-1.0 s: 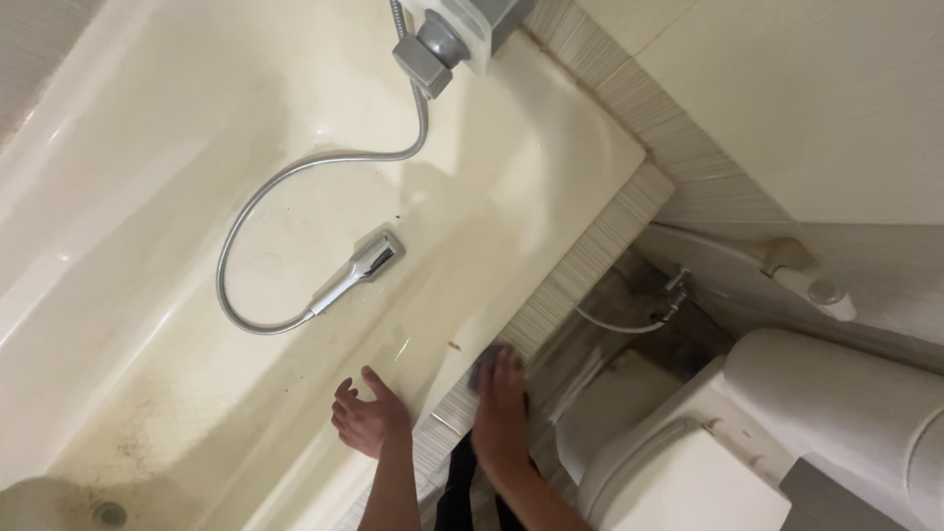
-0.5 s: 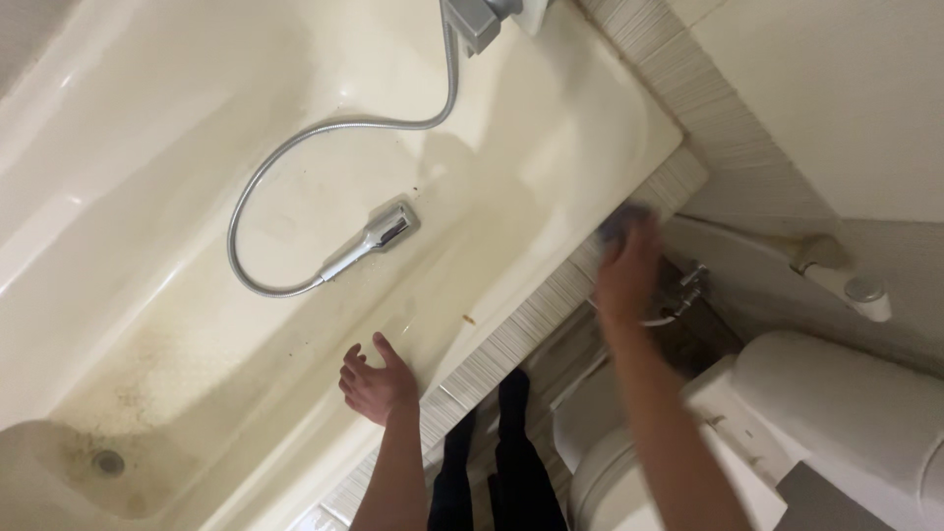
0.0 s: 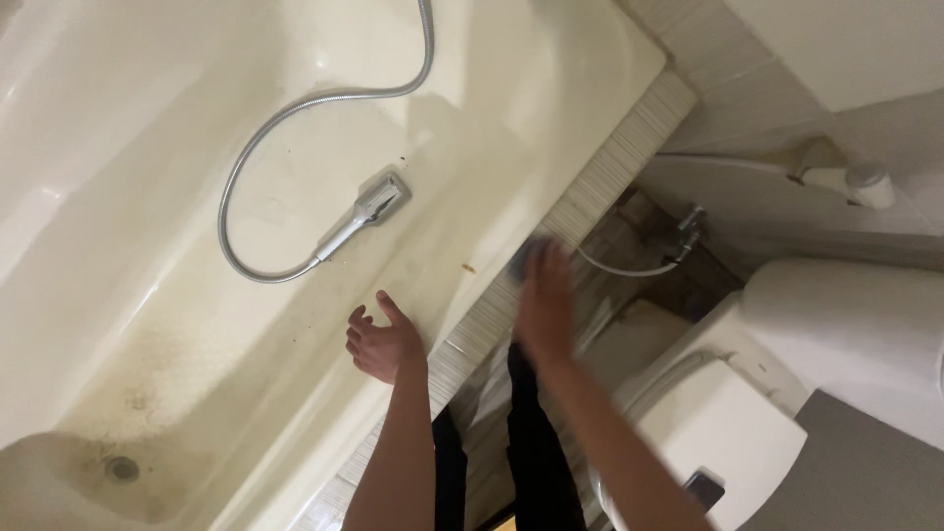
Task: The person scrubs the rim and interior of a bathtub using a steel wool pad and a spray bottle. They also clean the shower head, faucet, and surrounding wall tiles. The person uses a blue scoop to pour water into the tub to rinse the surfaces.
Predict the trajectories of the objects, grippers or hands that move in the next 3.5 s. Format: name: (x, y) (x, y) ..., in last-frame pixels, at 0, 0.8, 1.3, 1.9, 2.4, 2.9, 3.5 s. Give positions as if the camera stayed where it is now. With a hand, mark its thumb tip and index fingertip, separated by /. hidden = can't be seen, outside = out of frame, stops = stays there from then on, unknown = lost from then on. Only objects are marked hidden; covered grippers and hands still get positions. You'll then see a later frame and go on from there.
gray steel wool pad: (535, 257) (557, 221) (486, 256) (382, 382) (438, 359) (466, 337) (433, 354)
left hand: (382, 294)/(363, 311) (342, 353)/(322, 361) (344, 351)/(322, 359) (342, 360)/(320, 363) (300, 495)/(262, 501) (316, 504)/(277, 509) (324, 517)/(273, 517)
right hand: (529, 284)/(541, 249) (546, 243)/(570, 214) (489, 279)/(485, 245) (398, 401)/(374, 383) (436, 383)/(438, 353) (461, 358)/(471, 328) (431, 372)/(435, 339)

